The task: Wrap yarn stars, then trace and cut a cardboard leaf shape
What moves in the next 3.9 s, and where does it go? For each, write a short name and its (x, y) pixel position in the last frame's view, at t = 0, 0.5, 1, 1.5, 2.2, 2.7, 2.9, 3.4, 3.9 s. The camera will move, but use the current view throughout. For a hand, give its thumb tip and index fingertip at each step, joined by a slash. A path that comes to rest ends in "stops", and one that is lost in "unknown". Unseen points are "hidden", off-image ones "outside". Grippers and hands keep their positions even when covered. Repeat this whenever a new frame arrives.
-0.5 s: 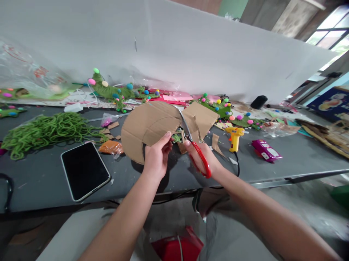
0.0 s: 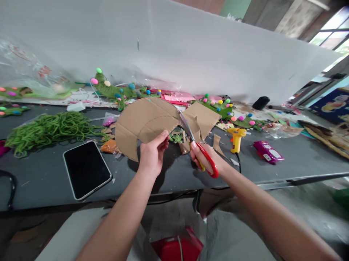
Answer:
curved brown cardboard piece: (146, 125) (154, 127) (152, 125) (153, 124) (156, 125) (152, 123) (154, 123) (156, 124) (153, 122)
red-handled scissors: (196, 144) (199, 143) (198, 142) (201, 142) (200, 142) (202, 142) stops
left hand: (168, 132)/(166, 134) (178, 135)/(173, 135) (174, 134)/(170, 134) (175, 136)/(171, 135) (177, 137)/(172, 136) (174, 136)/(169, 134) (175, 137)/(170, 135) (177, 138)/(172, 136) (174, 137)/(169, 136)
right hand: (190, 142)/(196, 159) (191, 139)/(196, 159) (191, 139)/(200, 156) (193, 140)/(198, 157) (191, 139)/(202, 157) (195, 139)/(200, 156) (194, 140)/(199, 156) (192, 138)/(202, 156) (197, 139)/(205, 156)

